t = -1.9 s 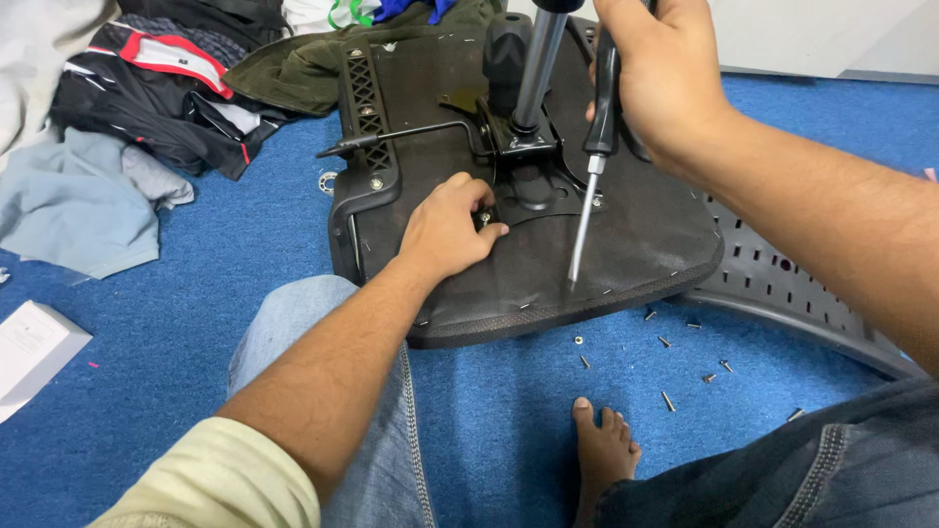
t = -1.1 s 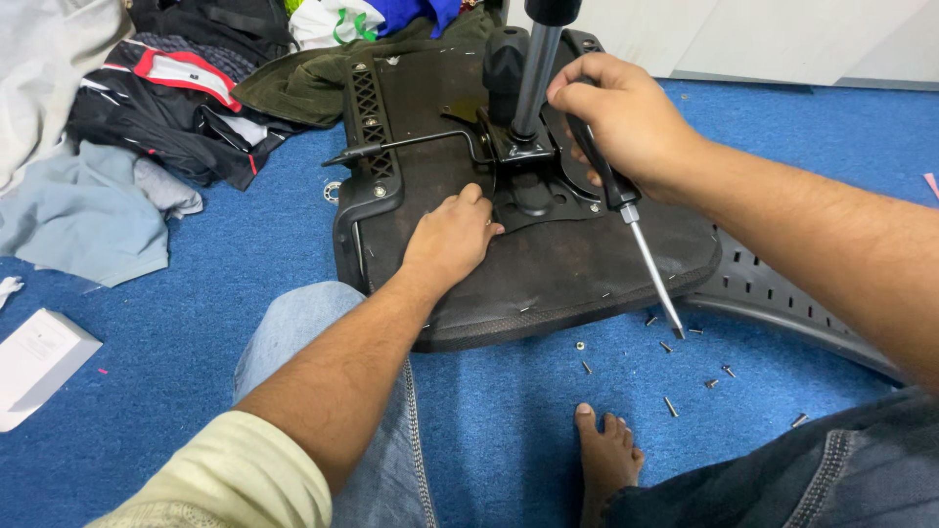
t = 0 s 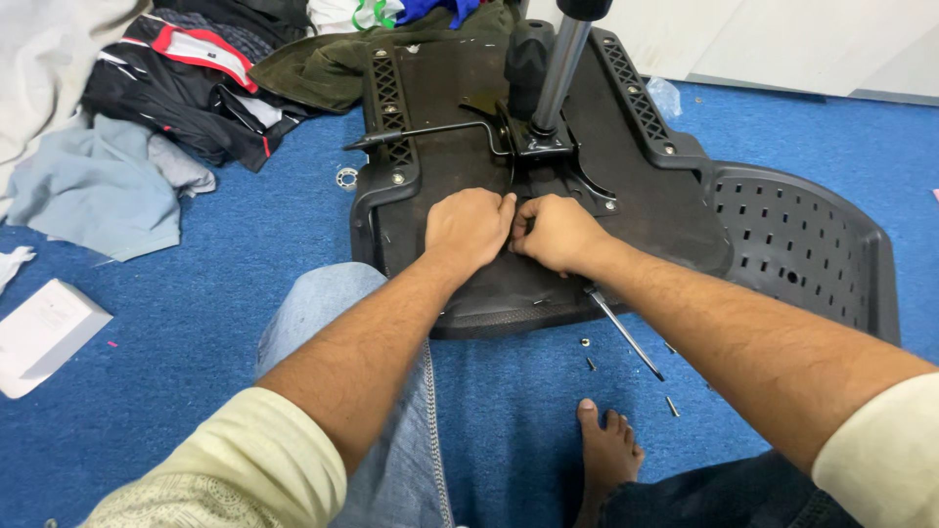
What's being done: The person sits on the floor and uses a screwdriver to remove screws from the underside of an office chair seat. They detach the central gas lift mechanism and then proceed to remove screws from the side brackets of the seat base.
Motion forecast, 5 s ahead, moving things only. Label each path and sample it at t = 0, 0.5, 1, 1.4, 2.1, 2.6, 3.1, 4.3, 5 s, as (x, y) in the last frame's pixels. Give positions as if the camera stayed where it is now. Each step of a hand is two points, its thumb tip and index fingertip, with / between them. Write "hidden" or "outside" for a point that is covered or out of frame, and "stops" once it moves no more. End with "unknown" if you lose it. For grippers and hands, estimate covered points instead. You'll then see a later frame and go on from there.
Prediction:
black-handled screwdriver: (599, 298) (594, 283) hidden hidden hidden hidden hidden hidden (840, 245)
silver screw: hidden hidden hidden (511, 214) (510, 218) hidden hidden hidden (700, 224)
left hand: (515, 196)/(498, 222) (506, 179)/(496, 203) (503, 182)/(499, 199) (500, 176)/(500, 191) (503, 172)/(499, 205) (504, 166)/(501, 198) (505, 161)/(500, 203) (496, 157)/(500, 194) (534, 223)/(536, 206)
right hand: (515, 249)/(521, 245) (505, 218)/(519, 212) (506, 208)/(519, 198) (513, 216)/(509, 202) (513, 218)/(509, 202) (508, 203)/(513, 204) (506, 214)/(522, 211) (504, 202)/(511, 189) (716, 227)/(711, 219)

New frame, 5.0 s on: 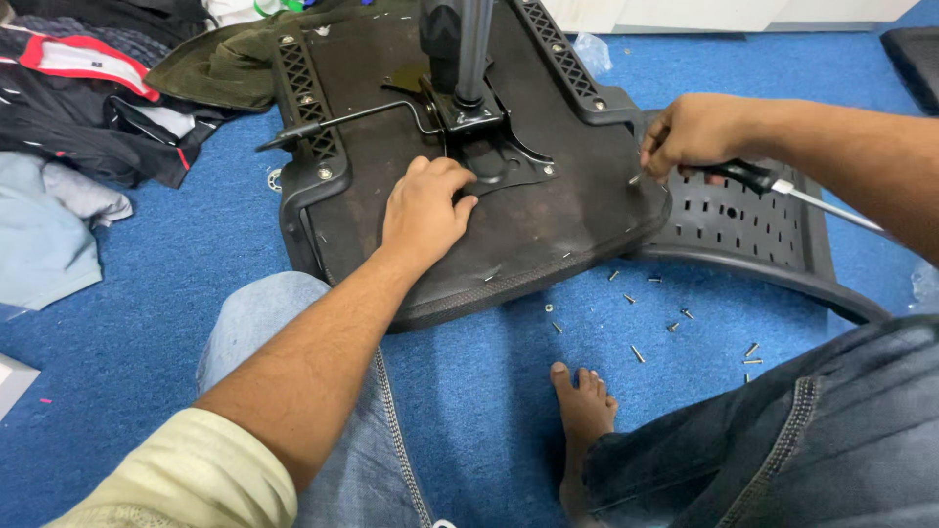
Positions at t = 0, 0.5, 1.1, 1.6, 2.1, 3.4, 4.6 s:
black-handled screwdriver: (766, 180) (819, 214) (705, 200) (595, 135) (590, 147) (628, 101) (608, 86)
silver screw: (635, 179) (628, 241) (621, 309) stops
silver screw: (549, 170) (549, 170) (549, 170) (549, 170) (549, 170) (549, 170) (567, 166)
left hand: (474, 201)/(472, 184) (478, 201)/(484, 188) (492, 194)/(494, 181) (598, 143)/(608, 170) (530, 213)/(496, 159) (526, 212)/(503, 159) (559, 179)/(559, 166)
right hand: (652, 179)/(647, 171) (718, 226)/(707, 224) (651, 142)/(629, 145) (606, 58)/(599, 76) (582, 88)/(581, 96) (648, 62)/(682, 34) (611, 46)/(636, 2)

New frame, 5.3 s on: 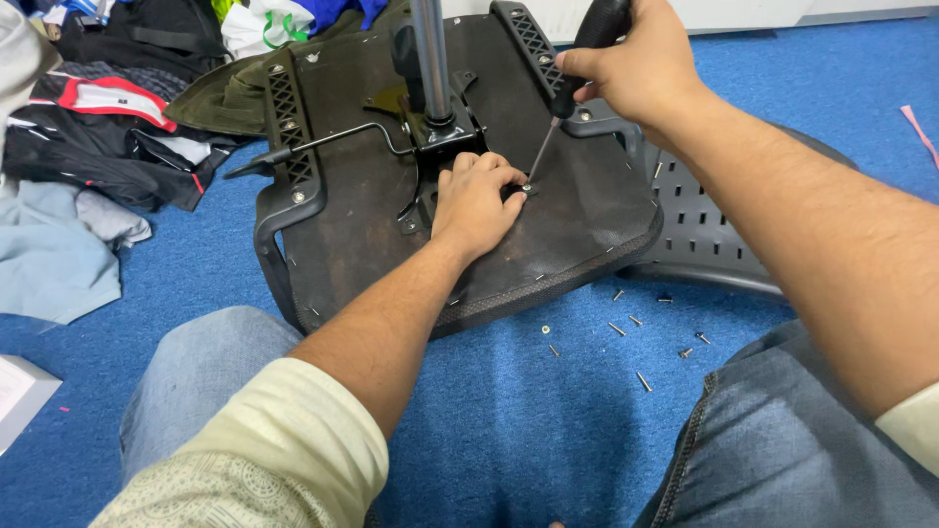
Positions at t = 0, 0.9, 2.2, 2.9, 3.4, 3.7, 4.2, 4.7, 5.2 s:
black-handled screwdriver: (563, 106) (552, 111) (553, 120) (562, 117) (548, 121) (549, 121) (541, 120) (537, 126) (542, 128)
right hand: (565, 59)/(585, 30) (547, 51)/(562, 33) (554, 86)/(561, 67) (570, 90)/(584, 67) (532, 27)/outside (553, 60)/(585, 31) (526, 76)/(547, 43) (510, 82)/(534, 34) (520, 81)/(538, 62)

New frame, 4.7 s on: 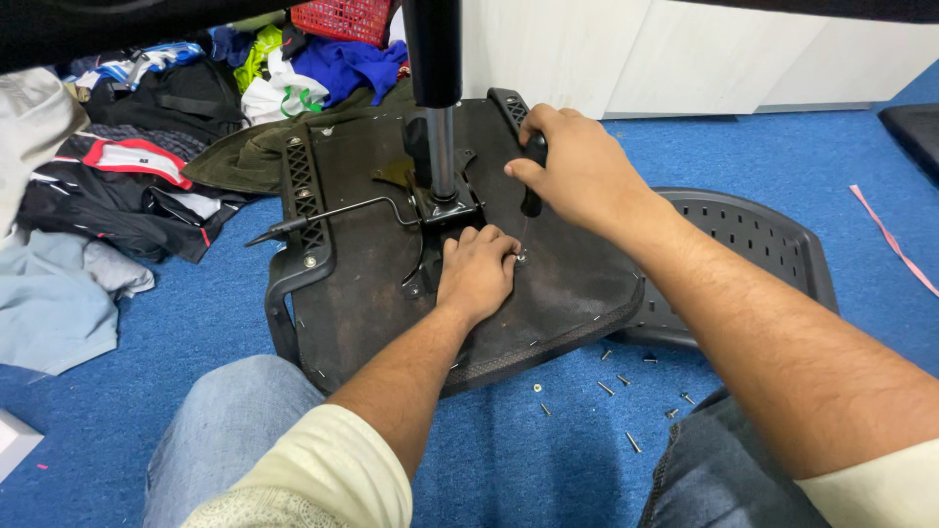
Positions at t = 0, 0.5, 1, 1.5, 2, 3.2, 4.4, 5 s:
right hand: (507, 167)/(528, 129) (516, 166)/(532, 150) (523, 159)/(534, 144) (542, 177)/(540, 149) (528, 173)/(537, 116) (534, 162)/(545, 102) (522, 157)/(531, 113) (519, 153)/(538, 132)

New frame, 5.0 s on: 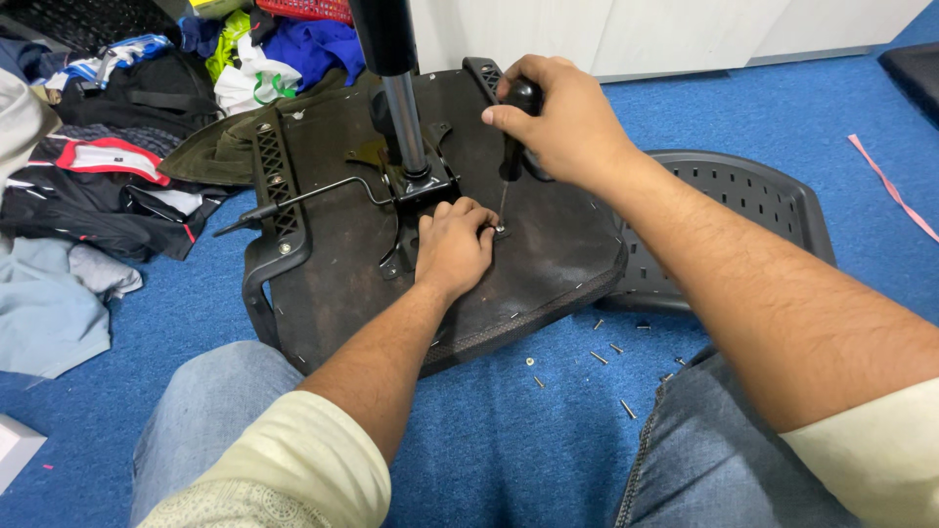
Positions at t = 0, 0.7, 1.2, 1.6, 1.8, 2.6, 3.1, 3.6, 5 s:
right hand: (490, 118)/(510, 94) (497, 110)/(500, 53) (488, 119)/(497, 90) (519, 107)/(505, 78) (490, 121)/(501, 91) (508, 111)/(512, 72) (498, 115)/(504, 88) (515, 105)/(520, 72) (493, 115)/(498, 88)

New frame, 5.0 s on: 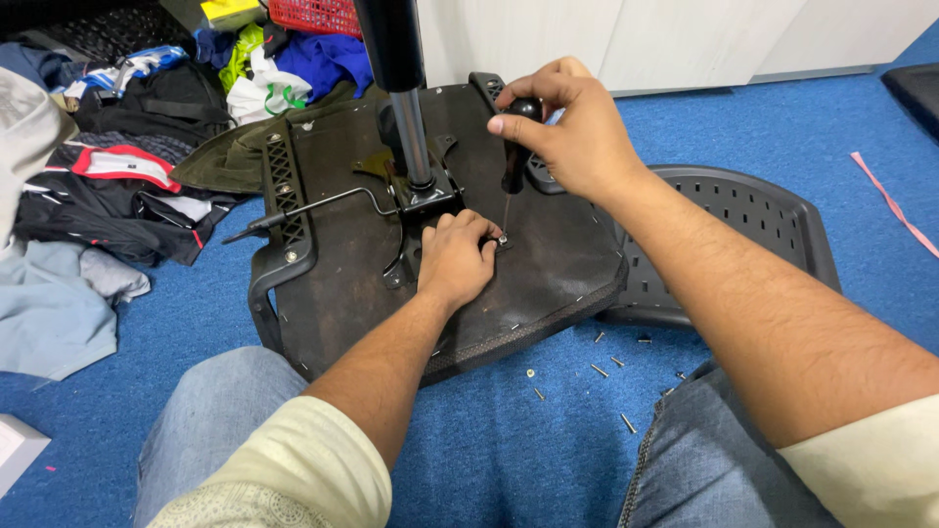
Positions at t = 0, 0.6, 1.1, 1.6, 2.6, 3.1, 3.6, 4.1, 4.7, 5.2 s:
right hand: (498, 132)/(503, 107) (494, 129)/(501, 106) (517, 124)/(506, 95) (533, 120)/(509, 94) (515, 129)/(516, 73) (502, 129)/(510, 103) (527, 121)/(515, 94) (543, 116)/(523, 90) (531, 118)/(517, 89) (537, 116)/(522, 82)

